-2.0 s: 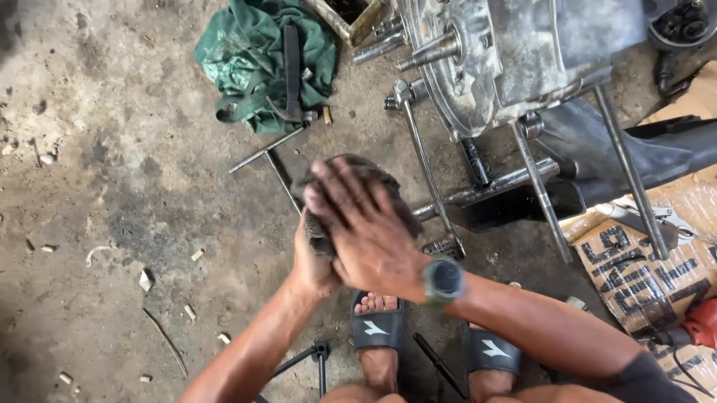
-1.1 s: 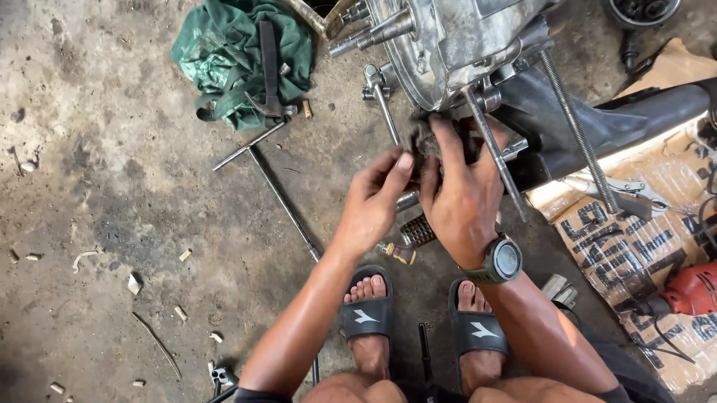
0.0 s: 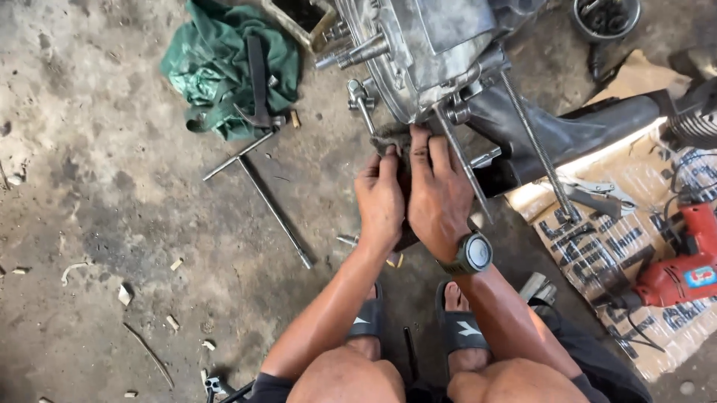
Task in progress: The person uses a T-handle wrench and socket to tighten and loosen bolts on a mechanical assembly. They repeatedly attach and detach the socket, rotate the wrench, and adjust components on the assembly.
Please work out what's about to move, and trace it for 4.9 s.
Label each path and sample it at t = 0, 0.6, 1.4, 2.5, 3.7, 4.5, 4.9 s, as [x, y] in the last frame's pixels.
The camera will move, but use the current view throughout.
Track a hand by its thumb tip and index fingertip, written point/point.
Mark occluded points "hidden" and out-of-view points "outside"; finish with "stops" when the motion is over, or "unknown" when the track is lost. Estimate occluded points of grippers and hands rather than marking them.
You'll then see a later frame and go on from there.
dark dirty rag: [397, 151] [296, 174] hidden [421, 288] stops
steel T-handle socket wrench: [270, 206] [270, 206] [276, 204] [192, 227] [299, 188] [294, 189] [297, 179]
left hand: [392, 144]/[404, 159] [281, 172]/[328, 118] [258, 178]/[230, 165] [65, 256]/[72, 236] [204, 232]/[193, 215] [202, 234]/[177, 222] [215, 210]/[188, 209]
right hand: [416, 163]/[413, 122] [309, 223]/[295, 181] [307, 270]/[311, 255] [301, 240]/[297, 222] [407, 129]/[393, 145] [404, 140]/[469, 102] [406, 139]/[463, 100]

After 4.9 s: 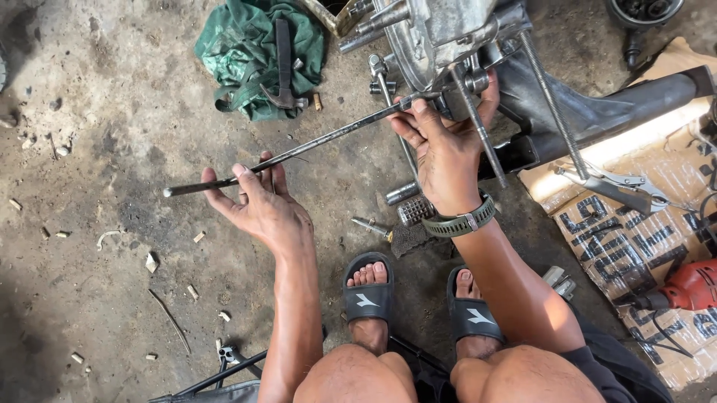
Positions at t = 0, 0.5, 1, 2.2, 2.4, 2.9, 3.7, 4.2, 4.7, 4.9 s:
steel T-handle socket wrench: [314, 144] [314, 145] [318, 143] [330, 141] [329, 135] [327, 137] [324, 148] [316, 154] stops
left hand: [235, 170]/[210, 170] [241, 171]/[210, 171] [235, 166]/[243, 155] [210, 180]/[232, 177] [212, 161]/[240, 160] [234, 172]/[216, 152] [231, 189]/[269, 185] [231, 183]/[241, 168] [246, 208]/[169, 193] [208, 204]/[227, 176]
right hand: [421, 107]/[480, 70] [422, 105]/[481, 66] [421, 105]/[481, 64] [437, 97]/[491, 67] [434, 99]/[491, 69] [427, 104]/[456, 97] [347, 120]/[339, 123] [331, 133]/[326, 139] [340, 132]/[328, 134] [339, 134]/[326, 135]

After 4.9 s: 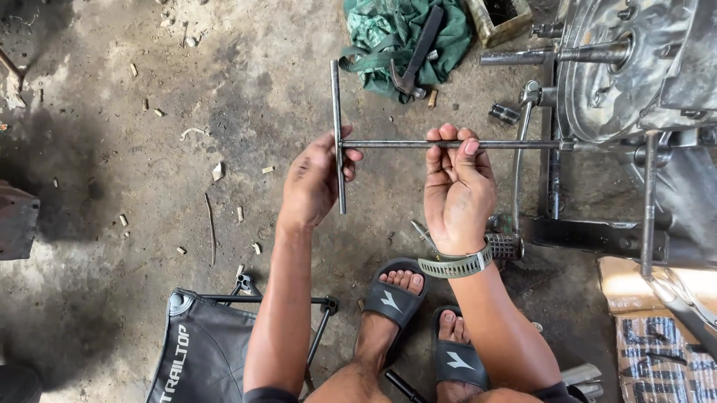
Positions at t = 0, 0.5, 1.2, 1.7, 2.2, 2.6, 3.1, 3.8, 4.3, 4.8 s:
left hand: [322, 146]/[344, 128] [345, 143]/[361, 134] [351, 145]/[356, 144] [344, 147]/[354, 133] [336, 139]/[369, 170] [355, 153]/[356, 135] [297, 114]/[368, 155] [306, 111]/[370, 152] [347, 131]/[350, 129] [335, 131]/[367, 133]
right hand: [475, 138]/[460, 133] [480, 135]/[466, 130] [498, 134]/[475, 115] [502, 132]/[479, 110] [507, 129]/[483, 109] [511, 133]/[485, 110] [516, 132]/[490, 110] [519, 132]/[493, 111] [531, 136]/[501, 112] [532, 134]/[501, 110]

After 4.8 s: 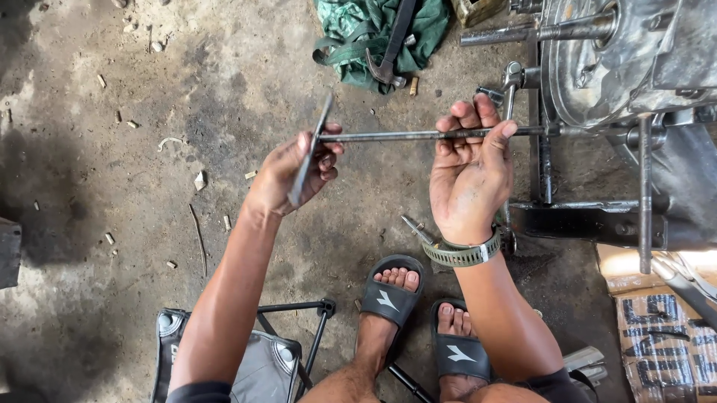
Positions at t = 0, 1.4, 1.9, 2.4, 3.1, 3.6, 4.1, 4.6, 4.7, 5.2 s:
left hand: [307, 135]/[342, 133] [335, 129]/[333, 117] [292, 141]/[339, 136] [280, 134]/[320, 132] [331, 74]/[329, 98] [327, 60]/[339, 94] [290, 46]/[326, 77] [261, 104]/[302, 124] [254, 106]/[304, 102] [313, 161]/[329, 144]
right hand: [514, 125]/[479, 100] [522, 129]/[488, 101] [302, 115]/[322, 66] [281, 72]/[273, 104] [265, 182]/[293, 203] [293, 199]/[311, 166] [308, 172]/[317, 152] [317, 133]/[319, 133] [312, 135]/[317, 129] [295, 160]/[327, 145]

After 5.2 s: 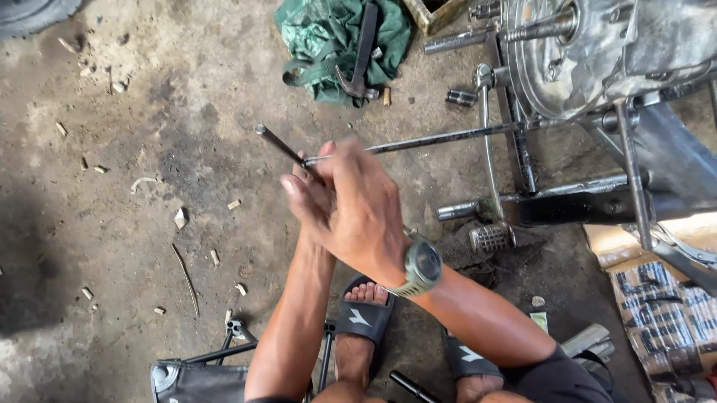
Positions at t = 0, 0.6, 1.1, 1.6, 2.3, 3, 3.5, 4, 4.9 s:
steel T-handle socket wrench: [409, 143] [405, 140] [416, 141] [418, 156] [409, 149] [408, 153] [420, 146] [413, 153] [411, 166]
left hand: [299, 183]/[312, 164] [287, 94]/[305, 125] [331, 137]/[330, 135] [346, 139]/[357, 146] [305, 85]/[324, 108] [293, 80]/[322, 93] [281, 86]/[304, 100] [262, 104]/[291, 136] [282, 112]/[304, 121]
right hand: [286, 189]/[317, 169] [250, 194]/[271, 219] [258, 194]/[274, 181] [301, 154]/[309, 172] [304, 190]/[317, 179] [305, 184]/[311, 189] [309, 184]/[324, 195] [316, 177]/[330, 164] [377, 175]/[379, 175]

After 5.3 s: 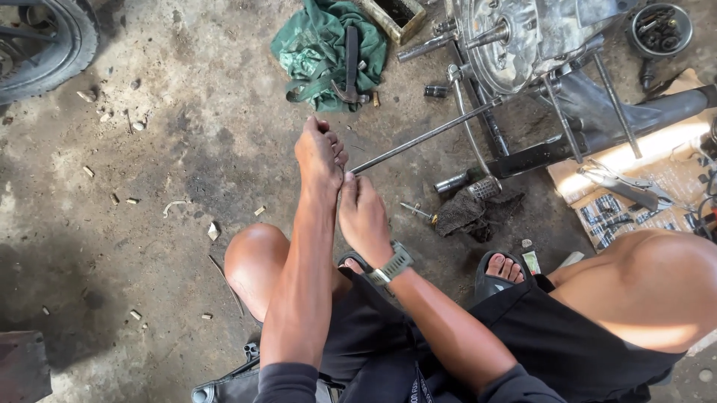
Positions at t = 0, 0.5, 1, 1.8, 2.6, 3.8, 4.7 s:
steel T-handle socket wrench: [411, 142] [413, 140] [415, 133] [418, 140] [417, 136] [424, 134] [416, 136]
left hand: [312, 119]/[327, 128] [309, 125]/[326, 142] [304, 121]/[323, 141] [312, 115]/[330, 123] [311, 134]/[330, 151] [310, 118]/[327, 135] [311, 106]/[332, 117]
right hand: [350, 174]/[347, 196] [357, 178]/[345, 188] [355, 162]/[352, 153] [361, 165]/[358, 165] [352, 165]/[350, 162] [361, 159]/[354, 163] [374, 154]/[356, 159]

